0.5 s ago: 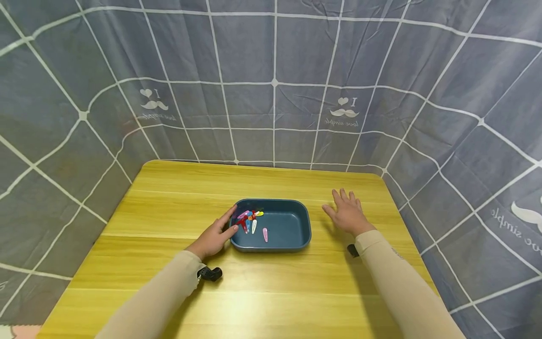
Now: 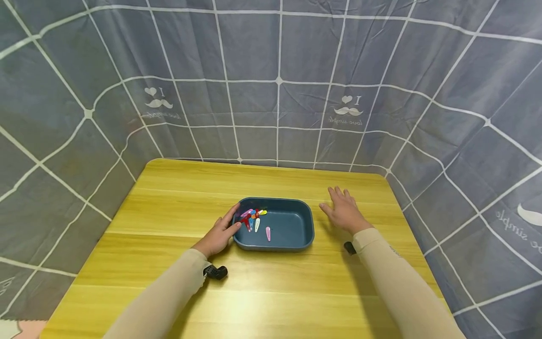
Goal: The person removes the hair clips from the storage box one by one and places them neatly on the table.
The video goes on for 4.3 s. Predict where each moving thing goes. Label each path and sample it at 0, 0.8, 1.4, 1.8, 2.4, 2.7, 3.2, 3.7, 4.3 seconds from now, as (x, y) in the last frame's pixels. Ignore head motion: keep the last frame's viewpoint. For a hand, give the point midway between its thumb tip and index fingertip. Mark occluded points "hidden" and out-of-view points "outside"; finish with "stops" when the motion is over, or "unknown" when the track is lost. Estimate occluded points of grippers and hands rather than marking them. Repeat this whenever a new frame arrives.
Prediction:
right hand: (322, 196) (285, 194) (263, 202) (254, 210) (249, 218) (248, 221) stops

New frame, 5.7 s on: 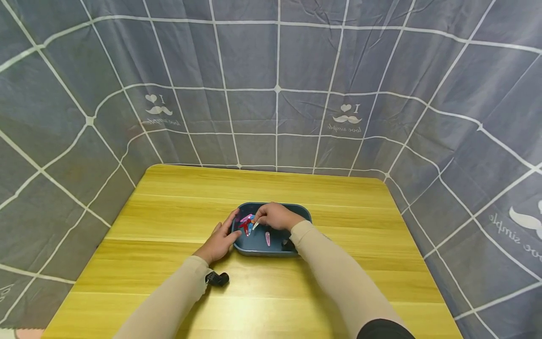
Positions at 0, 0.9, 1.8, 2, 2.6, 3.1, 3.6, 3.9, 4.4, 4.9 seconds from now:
white hair clip: (256, 225) (276, 205) (307, 198) (314, 200) (321, 212) (319, 216) stops
right hand: (254, 222) (267, 208) (301, 194) (309, 197) (317, 210) (315, 215) stops

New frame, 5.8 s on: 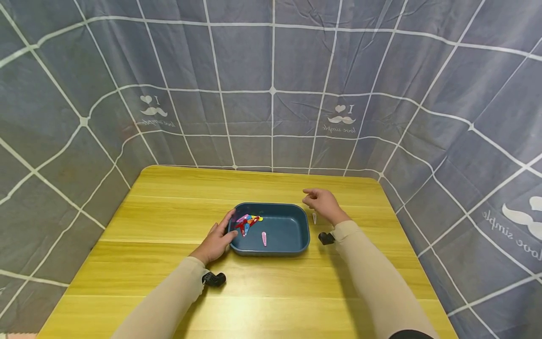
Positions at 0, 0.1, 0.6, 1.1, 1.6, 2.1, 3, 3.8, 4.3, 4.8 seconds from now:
right hand: (300, 196) (295, 196) (271, 208) (260, 221) (257, 232) (256, 238) (260, 239) (260, 240) (262, 240) (259, 233)

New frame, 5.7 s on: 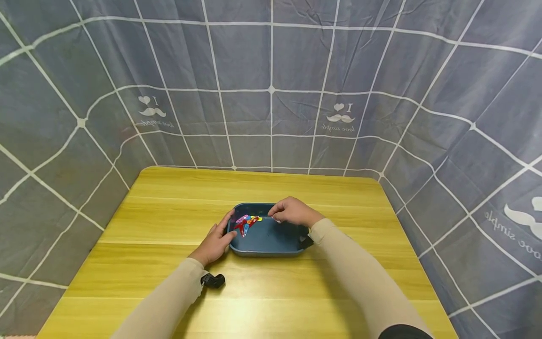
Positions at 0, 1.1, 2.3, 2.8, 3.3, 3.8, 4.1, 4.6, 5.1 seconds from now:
pink hair clip: (277, 219) (315, 204) (321, 217) stops
right hand: (269, 217) (311, 203) (317, 216) stops

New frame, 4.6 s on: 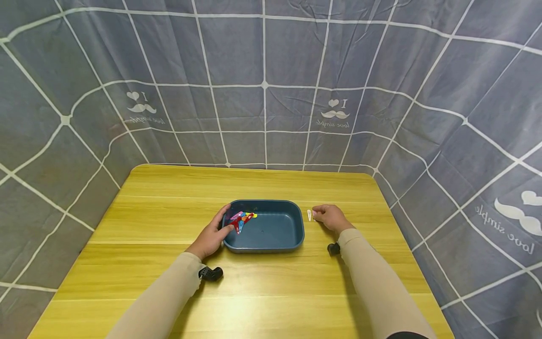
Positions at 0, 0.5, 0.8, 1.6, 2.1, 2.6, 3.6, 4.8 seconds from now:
right hand: (311, 212) (311, 212) (312, 212) (291, 195) (263, 201) (249, 208) (236, 220) (236, 229)

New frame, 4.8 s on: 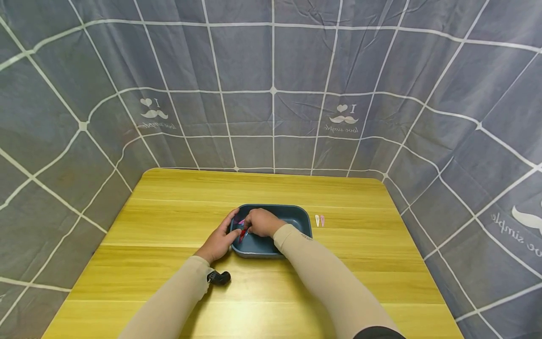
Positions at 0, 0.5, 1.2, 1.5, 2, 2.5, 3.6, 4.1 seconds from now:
red hair clip: (245, 229) (245, 229) (246, 224) (249, 220) (256, 214) (266, 208) (278, 204) (293, 199)
right hand: (243, 232) (244, 232) (245, 227) (245, 221) (250, 217) (260, 212) (275, 202) (286, 197)

